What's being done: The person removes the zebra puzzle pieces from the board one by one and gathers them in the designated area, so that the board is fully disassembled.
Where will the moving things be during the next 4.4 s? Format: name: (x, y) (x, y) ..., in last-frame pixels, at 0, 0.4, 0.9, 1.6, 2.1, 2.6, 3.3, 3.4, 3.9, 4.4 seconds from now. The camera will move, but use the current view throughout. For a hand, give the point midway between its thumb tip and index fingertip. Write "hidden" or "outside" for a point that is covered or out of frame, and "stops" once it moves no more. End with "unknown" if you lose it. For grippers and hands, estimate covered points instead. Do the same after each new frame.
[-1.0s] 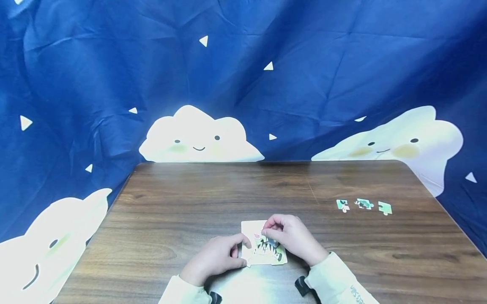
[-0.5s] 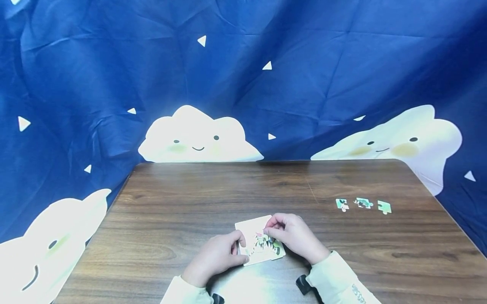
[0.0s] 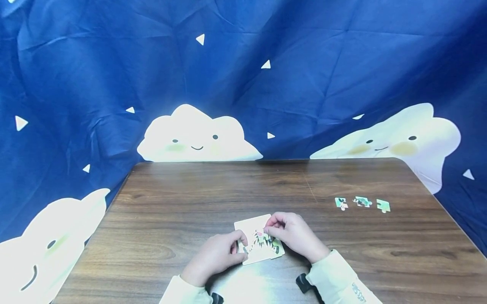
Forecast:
pink and green puzzle piece: (262, 235) (271, 233) (295, 216) (329, 211) (357, 218) (349, 221) stops
left hand: (252, 250) (253, 250) (259, 255) (247, 246) (246, 247) (247, 247) (246, 235) (244, 233) (245, 238) (245, 237)
right hand: (271, 229) (280, 223) (303, 211) (338, 205) (364, 212) (357, 216) (302, 219) (296, 222) (275, 242) (274, 243)

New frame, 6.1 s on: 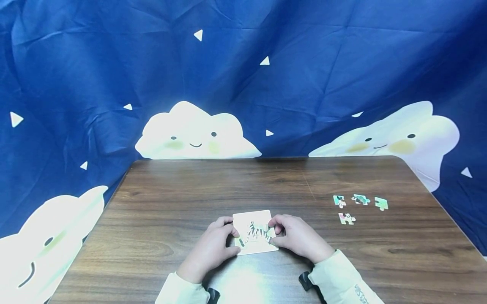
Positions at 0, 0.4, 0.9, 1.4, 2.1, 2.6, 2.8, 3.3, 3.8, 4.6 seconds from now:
black and white striped puzzle piece: (254, 230) (254, 230) (257, 229) (262, 224) (280, 210) (324, 203) (338, 204) (357, 207) (369, 214) (368, 219)
right hand: (275, 234) (269, 231) (262, 230) (270, 224) (289, 211) (332, 205) (345, 205) (364, 207) (376, 214) (375, 209)

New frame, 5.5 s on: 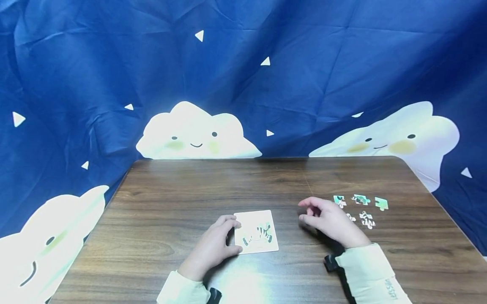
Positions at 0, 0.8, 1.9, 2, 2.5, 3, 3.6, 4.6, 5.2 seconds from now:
pale green striped puzzle piece: (266, 230) (267, 229) (275, 222) (281, 218) (302, 209) (327, 204) (333, 204) (352, 202) (383, 215)
right hand: (305, 211) (274, 230) (283, 219) (289, 216) (310, 208) (335, 202) (341, 201) (360, 199) (392, 210)

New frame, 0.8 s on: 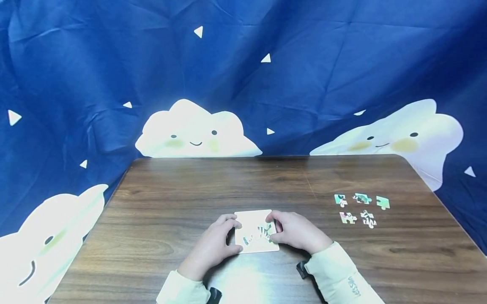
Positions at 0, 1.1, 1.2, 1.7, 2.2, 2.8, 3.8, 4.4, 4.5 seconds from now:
pale green striped puzzle piece: (268, 229) (275, 221) (281, 218) (303, 209) (328, 204) (334, 203) (353, 202) (385, 215) (387, 216)
right hand: (274, 229) (284, 218) (290, 215) (311, 207) (337, 201) (342, 201) (362, 199) (394, 209) (397, 210)

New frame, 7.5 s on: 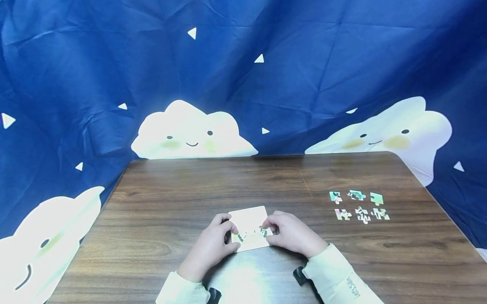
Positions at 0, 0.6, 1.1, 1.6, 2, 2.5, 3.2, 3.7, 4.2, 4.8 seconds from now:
yellow-green corner puzzle piece: (240, 238) (240, 238) (240, 238) (240, 238) (240, 238) (241, 240) (243, 238) (265, 231) (293, 232) (331, 236)
right hand: (271, 233) (269, 233) (269, 231) (254, 238) (253, 239) (253, 241) (250, 237) (270, 232) (300, 234) (338, 238)

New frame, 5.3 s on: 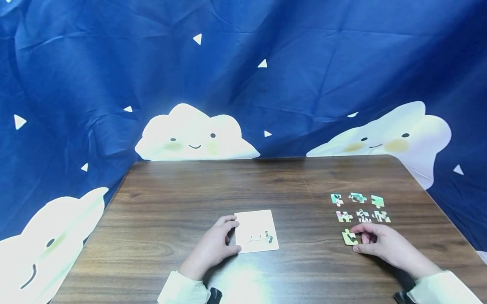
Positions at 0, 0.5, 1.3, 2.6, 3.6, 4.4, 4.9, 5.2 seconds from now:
right hand: (356, 239) (358, 239) (330, 231) (264, 242) (264, 244) (263, 246) (266, 243) (272, 245)

